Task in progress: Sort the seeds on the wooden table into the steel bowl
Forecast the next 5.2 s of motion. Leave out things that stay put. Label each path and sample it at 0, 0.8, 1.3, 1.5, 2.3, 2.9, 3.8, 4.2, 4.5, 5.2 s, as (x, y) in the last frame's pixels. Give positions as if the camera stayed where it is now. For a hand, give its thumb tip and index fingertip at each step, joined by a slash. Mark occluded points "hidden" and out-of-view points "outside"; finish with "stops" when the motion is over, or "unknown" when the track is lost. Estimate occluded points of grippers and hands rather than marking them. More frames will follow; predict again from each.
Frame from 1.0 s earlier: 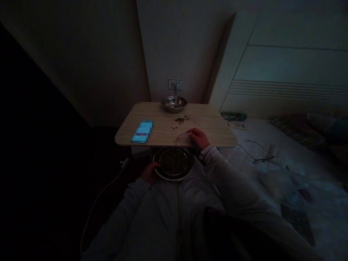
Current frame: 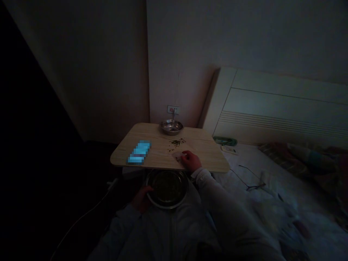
steel plate with green seeds: (167, 189) (167, 188) (167, 188) (168, 188) (167, 188) (167, 187) (167, 188) (167, 188) (168, 187) (174, 189)
clear plastic scraper: (178, 156) (190, 152) (188, 153) (186, 154) (186, 155) (185, 155) (184, 158) (183, 159) (182, 160) (180, 162)
left hand: (155, 189)/(158, 183) (155, 189)/(157, 183) (156, 189)/(156, 185) (156, 189)/(159, 184) (156, 190)/(159, 182) (155, 189)/(158, 183) (155, 189)/(159, 182) (155, 189)/(159, 182) (156, 189)/(160, 181) (161, 186)/(165, 181)
right hand: (181, 157)/(180, 154) (195, 151)/(194, 149) (192, 152)/(190, 151) (190, 153)/(188, 151) (192, 155)/(188, 151) (191, 156)/(187, 152) (190, 158)/(186, 155) (189, 159)/(185, 155) (187, 160)/(184, 157) (186, 161)/(182, 158)

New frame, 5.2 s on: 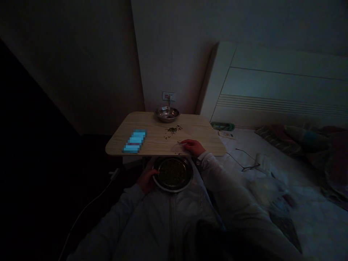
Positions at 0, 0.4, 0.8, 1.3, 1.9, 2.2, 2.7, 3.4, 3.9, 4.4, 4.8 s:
clear plastic scraper: (177, 149) (177, 149) (186, 140) (185, 139) (181, 141) (180, 143) (180, 143) (178, 145) (177, 140) (176, 143) (176, 143)
right hand: (182, 147)/(179, 145) (182, 148)/(179, 146) (190, 136)/(188, 135) (190, 139)/(188, 137) (185, 142)/(185, 140) (184, 142)/(184, 140) (184, 143)/(184, 141) (183, 145)/(183, 143) (182, 139)/(180, 136) (182, 142)/(179, 139) (182, 142)/(179, 139)

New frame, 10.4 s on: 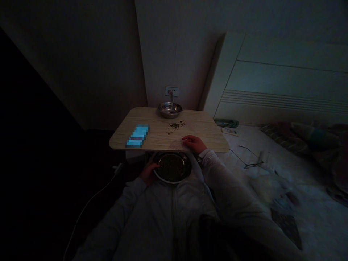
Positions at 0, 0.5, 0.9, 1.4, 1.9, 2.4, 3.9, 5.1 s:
clear plastic scraper: (177, 144) (177, 144) (198, 141) (201, 145) (198, 147) (179, 145) (193, 130) (170, 127)
left hand: (161, 165)/(161, 164) (160, 165)/(161, 164) (162, 166)/(163, 164) (164, 166)/(166, 165) (165, 166)/(169, 163) (164, 167)/(166, 164) (163, 166)/(165, 163) (161, 166)/(164, 161)
right hand: (183, 143)/(181, 141) (183, 142)/(182, 140) (202, 135)/(201, 136) (206, 143)/(205, 142) (204, 145)/(203, 144) (184, 146)/(183, 142) (198, 132)/(198, 130) (174, 129)/(172, 128)

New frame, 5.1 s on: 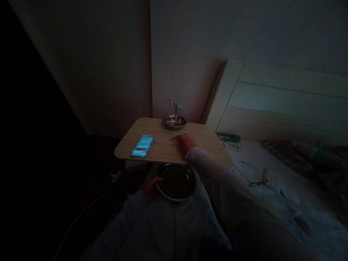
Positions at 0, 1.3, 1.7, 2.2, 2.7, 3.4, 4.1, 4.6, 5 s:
steel plate with green seeds: (176, 182) (171, 177) stops
clear plastic scraper: (174, 138) hidden (173, 153) (176, 149) (181, 148) (187, 146) (179, 150) (178, 152) (178, 153)

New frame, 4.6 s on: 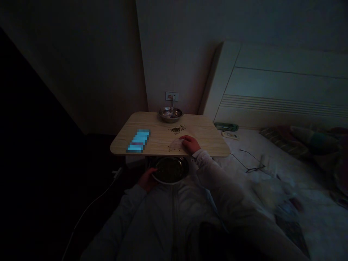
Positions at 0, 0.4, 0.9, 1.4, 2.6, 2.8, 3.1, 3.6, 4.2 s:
clear plastic scraper: (175, 144) (175, 145) (174, 146) (174, 147) (174, 148) (174, 148) (174, 148) (183, 142) (180, 145)
right hand: (183, 143)/(178, 140) (182, 144)/(178, 141) (182, 145)/(177, 142) (181, 146)/(177, 143) (180, 147)/(176, 144) (180, 147)/(176, 144) (180, 147)/(176, 144) (189, 142)/(186, 139) (187, 144)/(184, 142)

